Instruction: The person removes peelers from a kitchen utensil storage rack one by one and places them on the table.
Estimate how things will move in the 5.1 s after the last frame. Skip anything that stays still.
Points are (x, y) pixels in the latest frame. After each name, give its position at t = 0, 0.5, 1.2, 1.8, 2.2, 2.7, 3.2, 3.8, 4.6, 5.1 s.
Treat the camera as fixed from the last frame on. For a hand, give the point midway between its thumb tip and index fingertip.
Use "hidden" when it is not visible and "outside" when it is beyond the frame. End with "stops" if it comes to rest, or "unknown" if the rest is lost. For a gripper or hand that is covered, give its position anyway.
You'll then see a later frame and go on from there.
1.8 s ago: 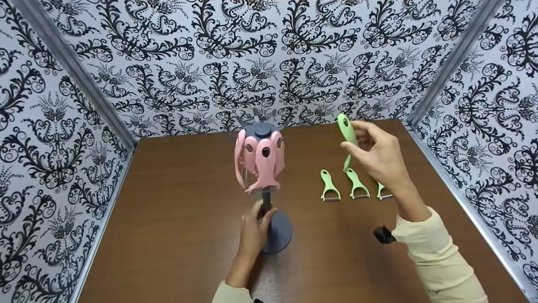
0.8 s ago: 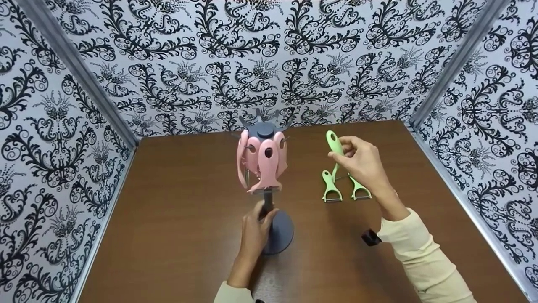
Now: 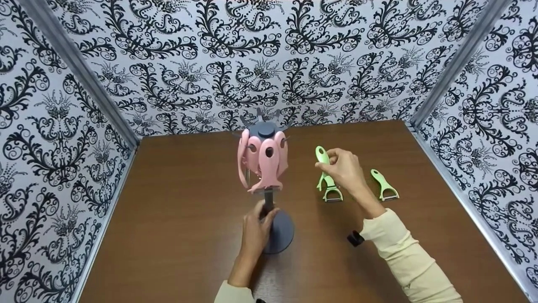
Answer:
green peeler: (323, 163) (314, 171) (308, 179) (304, 183) (302, 185) (300, 185) (300, 186) (300, 185) (304, 188) (304, 188)
right hand: (322, 162) (314, 171) (308, 181) (305, 185) (301, 187) (300, 188) (300, 188) (299, 187) (310, 161) (321, 146)

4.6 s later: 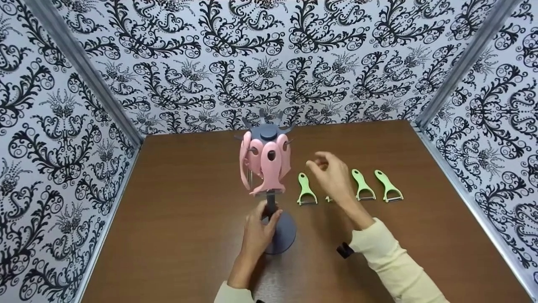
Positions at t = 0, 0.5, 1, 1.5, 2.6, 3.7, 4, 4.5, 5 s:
pink peeler: (286, 156) (286, 156) (286, 156) (286, 156) (288, 146) (289, 144) (290, 144) stops
right hand: (313, 161) (324, 147) (323, 143) (312, 145) (290, 150) (286, 151) (288, 150) stops

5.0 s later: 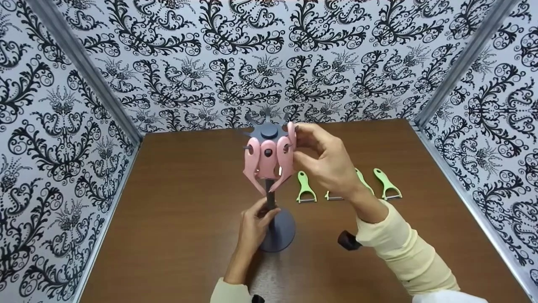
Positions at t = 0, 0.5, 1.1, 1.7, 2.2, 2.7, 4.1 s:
pink peeler: (293, 139) (294, 137) (305, 134) (338, 133) (367, 133) (389, 139) (415, 181)
right hand: (290, 143) (292, 141) (303, 134) (336, 130) (364, 133) (386, 139) (413, 179)

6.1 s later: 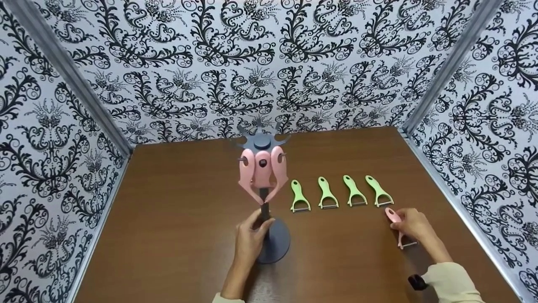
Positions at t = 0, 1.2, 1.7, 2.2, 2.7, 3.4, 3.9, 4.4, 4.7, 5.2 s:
pink peeler: (279, 172) (279, 172) (279, 172) (279, 172) (279, 172) (279, 172) (279, 172) (279, 172) (279, 172) (290, 161)

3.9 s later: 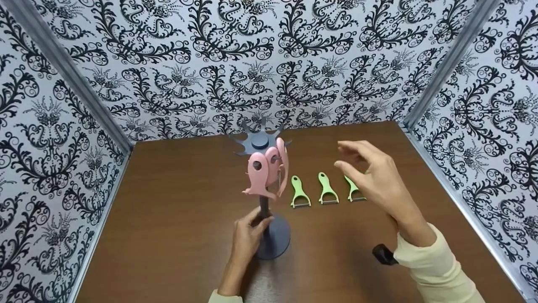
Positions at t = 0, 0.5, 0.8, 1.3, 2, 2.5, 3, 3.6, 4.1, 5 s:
pink peeler: (284, 162) (284, 162) (284, 162) (286, 156) (286, 154) (291, 152) (301, 150) (311, 147) (343, 140) (401, 145)
right hand: (339, 156) (324, 150) (309, 152) (291, 152) (282, 157) (286, 155) (295, 151) (305, 146) (337, 140) (395, 145)

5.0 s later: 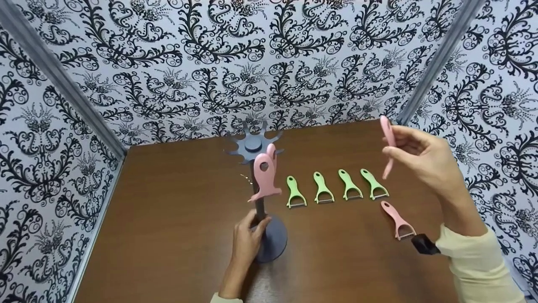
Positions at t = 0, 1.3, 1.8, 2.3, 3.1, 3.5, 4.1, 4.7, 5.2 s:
pink peeler: (390, 143) (396, 168) (394, 176) (385, 187) (371, 203) (364, 213) (363, 219) stops
right hand: (387, 143) (395, 168) (393, 176) (383, 186) (370, 203) (363, 212) (362, 222) stops

